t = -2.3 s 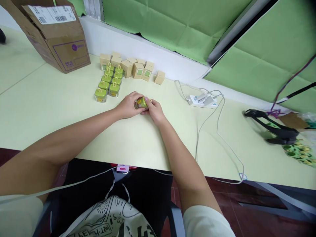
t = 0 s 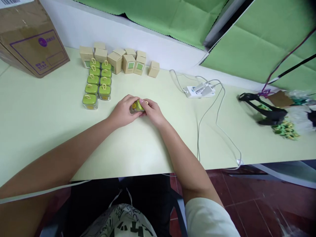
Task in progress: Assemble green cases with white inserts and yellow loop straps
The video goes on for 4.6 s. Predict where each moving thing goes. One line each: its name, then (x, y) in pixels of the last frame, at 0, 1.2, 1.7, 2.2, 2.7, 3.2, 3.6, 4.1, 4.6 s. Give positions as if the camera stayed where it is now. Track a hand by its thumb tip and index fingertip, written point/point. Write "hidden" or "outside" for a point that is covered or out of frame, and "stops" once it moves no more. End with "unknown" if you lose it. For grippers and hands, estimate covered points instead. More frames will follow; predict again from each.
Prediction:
assembled green case with yellow loop: (137, 106) (135, 105) (134, 104) (137, 103) (144, 85) (143, 76) stops
left hand: (140, 112)/(141, 102) (141, 114)/(140, 102) (138, 113)/(137, 101) (140, 111)/(139, 102) (137, 112)/(138, 114) (137, 113)/(138, 116) (136, 112)/(137, 115) stops
right hand: (138, 97)/(137, 106) (137, 100)/(137, 106) (137, 100)/(142, 104) (141, 101)/(140, 102) (148, 81)/(143, 81) (154, 68)/(151, 61) (120, 234)/(117, 221) (121, 161)/(124, 157) (127, 160)/(123, 153)

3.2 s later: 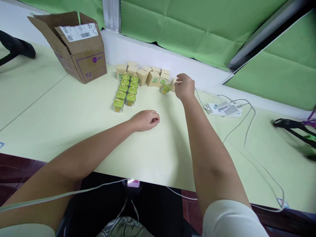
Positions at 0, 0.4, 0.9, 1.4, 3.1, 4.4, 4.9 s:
green case lid: (118, 103) (118, 103) (118, 103) (118, 103) (153, 99) (168, 110) (167, 113)
clear case cover with yellow sticker: (118, 109) (118, 109) (118, 109) (118, 109) (146, 103) (147, 109) (149, 109)
left hand: (157, 121)/(156, 124) (156, 120)/(155, 123) (154, 120)/(154, 123) (154, 120)/(154, 123) (155, 119)/(156, 121) (152, 115)/(151, 106) (152, 114)/(149, 100)
right hand: (177, 83)/(175, 77) outside/(125, 229) (131, 168)/(134, 165) (136, 168)/(133, 160) (159, 91)/(158, 96) (171, 105)/(171, 110) (171, 108)/(168, 109)

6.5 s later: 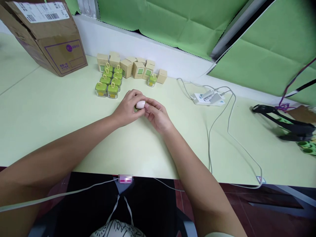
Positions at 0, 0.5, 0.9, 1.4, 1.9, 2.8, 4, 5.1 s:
green case lid: (137, 107) hidden hidden hidden (141, 113) (140, 112) (141, 113) (141, 109)
left hand: (142, 107)/(146, 102) (142, 109)/(152, 99) (141, 109)/(152, 101) (143, 110)/(148, 106) (144, 114)/(147, 107) (146, 113)/(147, 108) (146, 113)/(148, 109) (149, 110)/(145, 104)
right hand: (144, 103)/(143, 99) (144, 105)/(144, 98) (144, 107)/(143, 99) (144, 109)/(142, 102) (143, 108)/(143, 104) (129, 168)/(129, 163) (130, 186)/(129, 176) (160, 95)/(161, 104)

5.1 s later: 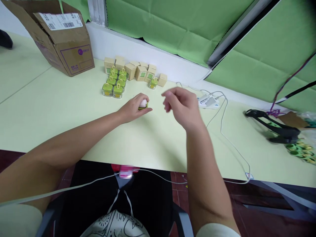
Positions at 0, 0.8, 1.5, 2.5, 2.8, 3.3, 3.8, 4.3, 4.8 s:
green case lid: (143, 108) (141, 107) (147, 107) (154, 101) (152, 100) (152, 101) (151, 101) (150, 101) (148, 96)
white rounded insert: (143, 103) (142, 101) (140, 98) (138, 108) hidden hidden hidden hidden hidden
left hand: (150, 110)/(147, 104) (146, 112)/(144, 101) (144, 102)/(143, 93) (144, 108)/(146, 103) (145, 104)/(146, 104) (146, 100)/(145, 104) (146, 101)/(145, 104) (150, 101)/(146, 105) (148, 95)/(143, 100)
right hand: (161, 96)/(161, 103) (140, 110)/(140, 104) (149, 107)/(146, 103) (153, 99)/(149, 97) (148, 101)/(147, 96) (148, 101)/(149, 96) (147, 99)/(147, 96) (147, 96)/(146, 96) (149, 93)/(153, 95)

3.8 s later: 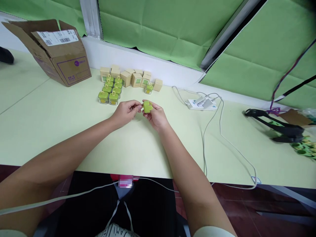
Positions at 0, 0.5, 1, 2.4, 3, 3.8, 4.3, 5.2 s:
green case lid: (147, 107) (146, 107) (143, 102) (140, 101) (129, 96) (141, 114) (142, 114) (141, 112)
yellow loop strap: (142, 109) (142, 110) (139, 105) (146, 104) (148, 104) (154, 104) (153, 104) (149, 106)
left hand: (142, 107)/(142, 110) (145, 107)/(142, 111) (143, 101)/(139, 106) (143, 108)/(142, 94) (135, 97)/(134, 91) (141, 118)/(142, 112) (140, 119)/(144, 111) (139, 116)/(142, 104)
right hand: (143, 105)/(143, 101) (142, 102)/(141, 101) (144, 99)/(148, 100) (143, 97)/(145, 105) (147, 106)/(150, 105) (153, 104)/(157, 102) (152, 104)/(155, 102) (149, 105)/(151, 103)

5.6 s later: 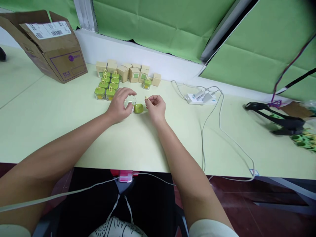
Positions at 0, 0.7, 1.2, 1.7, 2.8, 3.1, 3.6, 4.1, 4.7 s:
green case lid: (139, 108) (139, 108) (141, 109) (136, 95) stops
yellow loop strap: (146, 99) (149, 100) (153, 99) (150, 97) hidden hidden hidden hidden hidden
left hand: (131, 104)/(135, 97) (136, 115)/(143, 103) (140, 113)/(145, 104) (137, 101)/(134, 89) (136, 98)/(137, 94) (139, 97)/(138, 95) (139, 96)/(138, 95) stops
right hand: (146, 99)/(148, 100) (150, 98)/(152, 96) (152, 97)/(154, 97) (148, 95)/(152, 96) (138, 100)/(135, 100) (139, 100)/(135, 100) (135, 100)/(134, 99) (140, 100)/(134, 97) (140, 101)/(135, 98)

